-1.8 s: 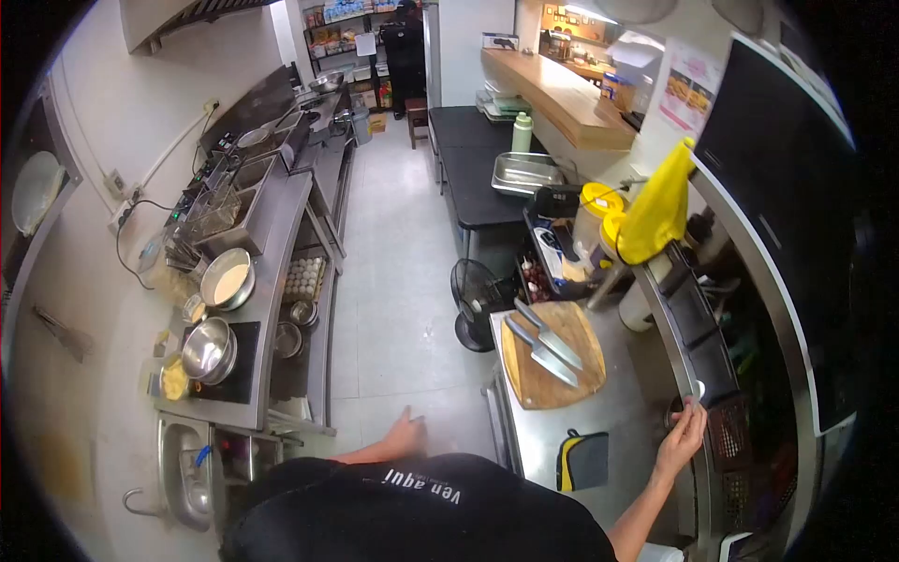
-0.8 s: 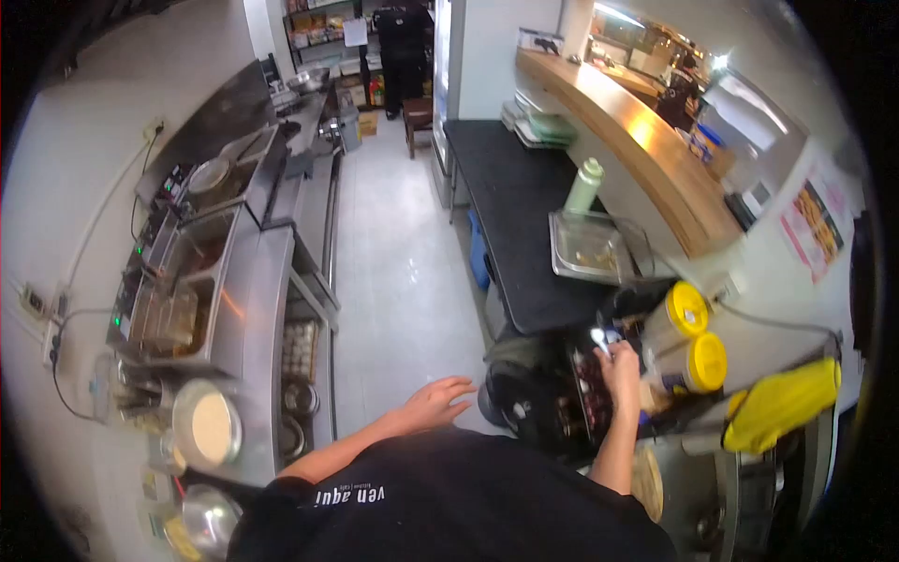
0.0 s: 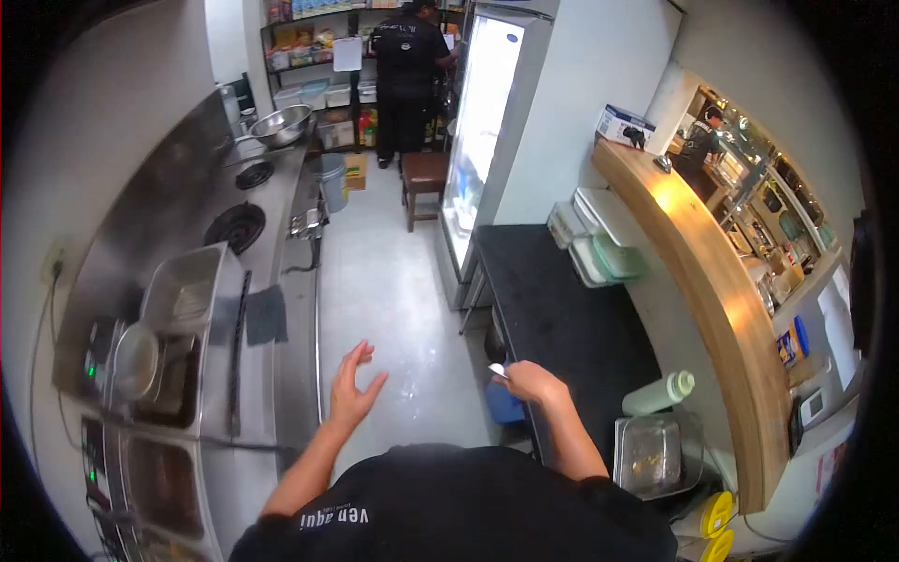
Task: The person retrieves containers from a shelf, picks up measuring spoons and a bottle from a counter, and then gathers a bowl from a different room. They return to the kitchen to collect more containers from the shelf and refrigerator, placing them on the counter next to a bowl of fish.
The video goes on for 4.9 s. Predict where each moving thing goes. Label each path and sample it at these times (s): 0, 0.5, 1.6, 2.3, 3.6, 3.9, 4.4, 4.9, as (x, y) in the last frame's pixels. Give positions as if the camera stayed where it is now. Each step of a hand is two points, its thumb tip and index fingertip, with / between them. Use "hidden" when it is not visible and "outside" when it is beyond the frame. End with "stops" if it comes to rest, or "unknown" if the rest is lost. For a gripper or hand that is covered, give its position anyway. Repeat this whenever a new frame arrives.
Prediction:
small white measuring spoon: (499, 371) (492, 222) (437, 120) (443, 107) (455, 69) (450, 54) (452, 60) (454, 61)
left hand: (384, 368)/(363, 339) (418, 99)/(417, 93) (440, 45)/(443, 30) (482, 34)/(485, 30) outside outside outside outside
right hand: (494, 377)/(513, 381) (485, 221)/(497, 231) (434, 114)/(441, 126) (440, 102)/(444, 113) (452, 68)/(455, 70) (447, 52)/(451, 57) (449, 59)/(454, 62) (450, 60)/(455, 63)

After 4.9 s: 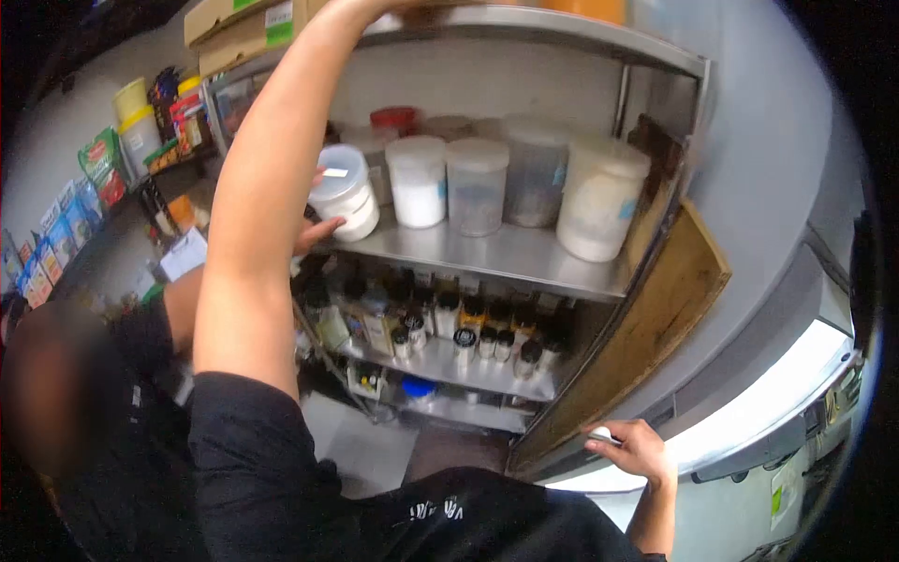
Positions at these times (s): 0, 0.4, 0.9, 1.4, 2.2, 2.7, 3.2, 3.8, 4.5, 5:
small white measuring spoon: (604, 436) (597, 439) (577, 435) (574, 444) (574, 454) (570, 453) (564, 454) (576, 471) (608, 179) (554, 180)
clear lidded jar of beige powder: (371, 162) (371, 162) (371, 162) (371, 162) (382, 171) (384, 195) (278, 209) (390, 172) (377, 178) (377, 178)
large tub of cream powder with blue label: (600, 198) (600, 198) (600, 198) (600, 198) (600, 198) (600, 198) (600, 198) (600, 198) (600, 201) (553, 196)
left hand: outside (383, 88)/(363, 59) (328, 198)/(325, 173) (443, 190)/(389, 166) (384, 151)/(371, 138) (399, 187)/(370, 154) (275, 194)/(236, 187) (388, 169)/(370, 142) (485, 224)/(498, 185) (525, 261)/(484, 187)
right hand: (589, 444)/(589, 430) (583, 444)/(584, 435) (565, 444)/(571, 437) (561, 452)/(567, 441) (561, 463)/(572, 461) (557, 461)/(569, 460) (555, 460)/(564, 458) (564, 475)/(576, 475) (583, 199)/(620, 156) (562, 200)/(570, 180)

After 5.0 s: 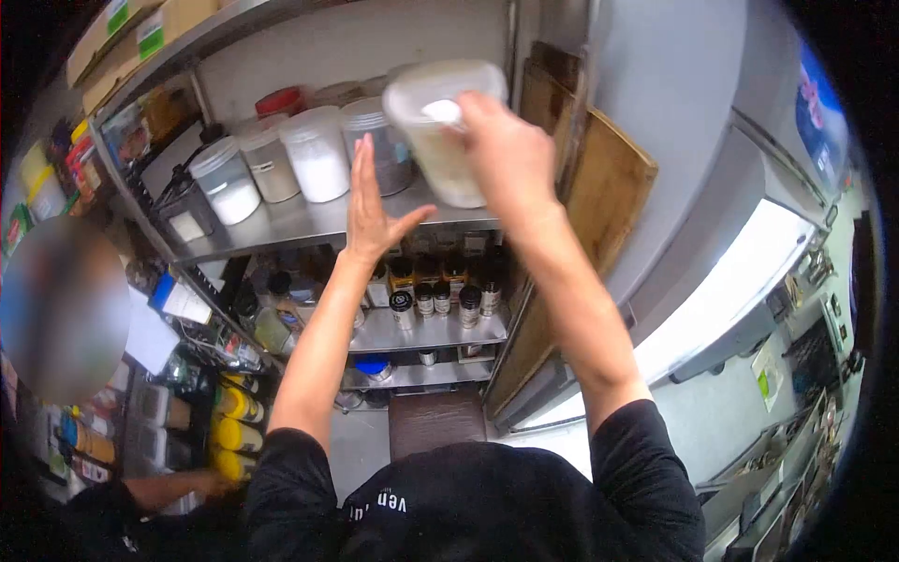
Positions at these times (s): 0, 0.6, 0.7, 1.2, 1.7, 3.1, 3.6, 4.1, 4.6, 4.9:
small white measuring spoon: (442, 112) (452, 325) (491, 318) (515, 344) (469, 372) (523, 429) hidden hidden (816, 422) (802, 413)
large tub of cream powder with blue label: (449, 133) (407, 158) (413, 158) (503, 135) (503, 135) (503, 135) hidden hidden hidden hidden
left hand: (434, 205)/(372, 139) (434, 190)/(345, 144) (451, 201)/(358, 152) (508, 241)/(488, 200) (495, 248)/(488, 204) (497, 231)/(495, 203) (687, 434)/(687, 423) (757, 413)/(763, 410) (793, 395)/(802, 383) (798, 392)/(802, 387)
right hand: (455, 131)/(461, 109) (461, 326)/(423, 306) (488, 323)/(461, 311) (498, 349)/(486, 351) (471, 378)/(454, 378) (528, 435)/(527, 426) unknown

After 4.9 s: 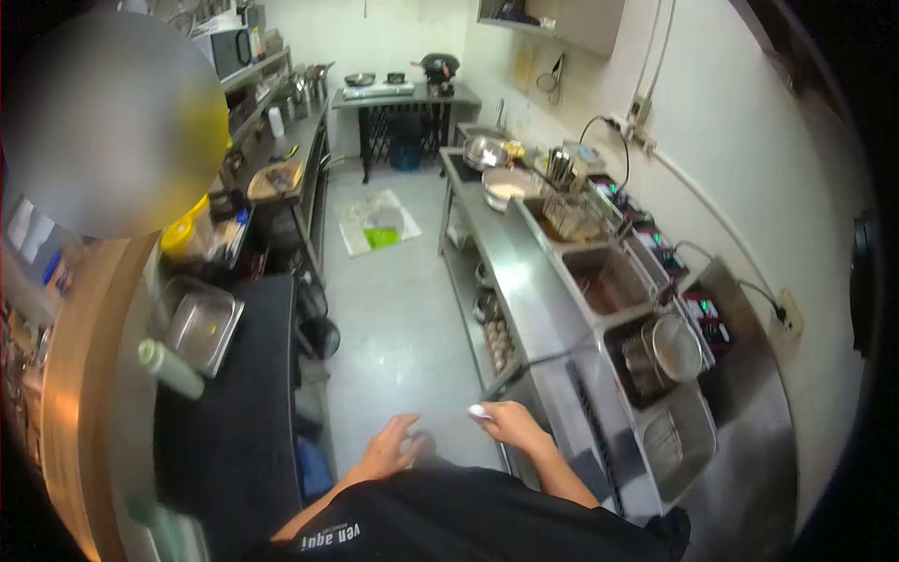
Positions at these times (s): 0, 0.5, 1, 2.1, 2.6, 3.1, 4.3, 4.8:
small white measuring spoon: (480, 413) (377, 213) (390, 182) (400, 120) (399, 110) (355, 87) (330, 100) (320, 101)
left hand: (422, 438)/(417, 414) (327, 298)/(324, 299) (354, 184)/(353, 183) (403, 122)/(401, 119) (393, 111)/(392, 105) (349, 60)/(349, 59) (367, 47)/(363, 49) unknown
right hand: (478, 412)/(478, 409) (384, 212)/(381, 212) (400, 181)/(396, 182) (504, 114)/(507, 118) (398, 110)/(396, 115) (352, 84)/(347, 90) (329, 98)/(331, 107) unknown

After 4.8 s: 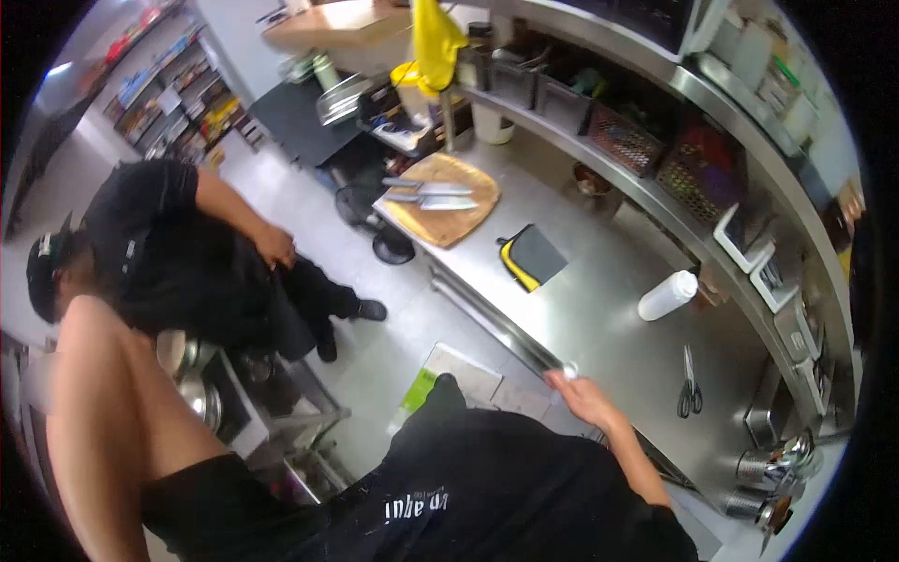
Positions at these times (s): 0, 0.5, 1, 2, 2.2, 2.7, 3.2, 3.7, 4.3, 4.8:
small white measuring spoon: (557, 353) (597, 341) (584, 262) hidden hidden hidden hidden hidden (576, 98) (622, 137)
dark gray utensil bin: (515, 79) (515, 79) (510, 72) (503, 96) (502, 101) (505, 102) (504, 108) (493, 87) (509, 84) (509, 84)
white plastic ladle: hidden (509, 58) (509, 58) (493, 76) (495, 90) (541, 76) (520, 75) hidden hidden hidden

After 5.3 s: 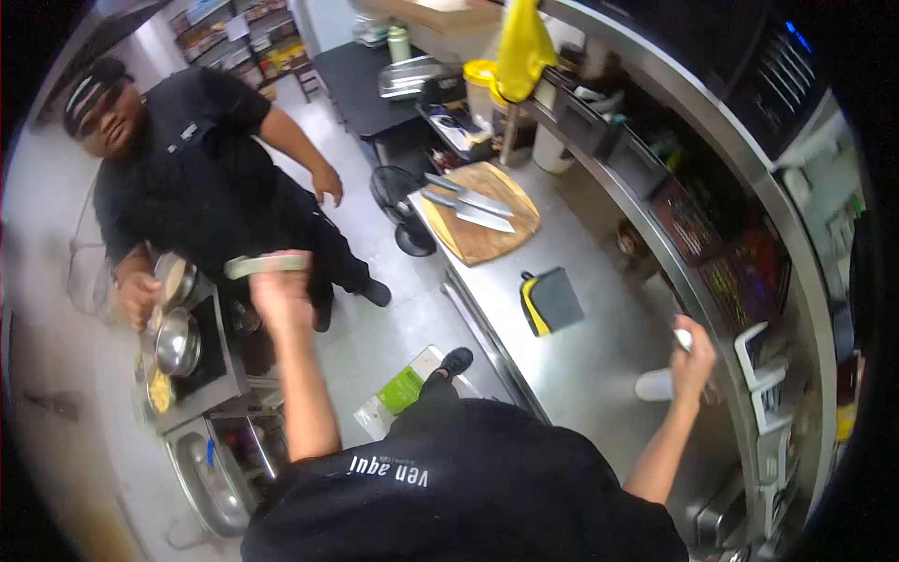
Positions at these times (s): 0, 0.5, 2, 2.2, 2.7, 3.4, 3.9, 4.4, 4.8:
small white measuring spoon: (683, 339) (607, 355) (652, 346) (624, 335) (605, 314) (636, 344) (642, 380) (641, 401) (637, 414)
pale green measuring spoon: (267, 264) (571, 318) (623, 298) (580, 281) (574, 270) (619, 285) (704, 184) (722, 201) (735, 215)
left hand: (276, 262)/(283, 254) (568, 329)/(571, 309) (593, 321)/(622, 305) (566, 296)/(579, 286) (548, 294)/(572, 276) (587, 306)/(609, 290) (682, 196)/(694, 187) (732, 171)/(730, 165) (727, 215)/(728, 222)
right hand: (681, 327)/(681, 316) (591, 355)/(590, 334) (636, 346)/(640, 319) (615, 335)/(612, 326) (596, 310)/(584, 308) (626, 338)/(619, 326) (656, 366)/(646, 357) (647, 394)/(640, 389) (633, 403)/(638, 401)

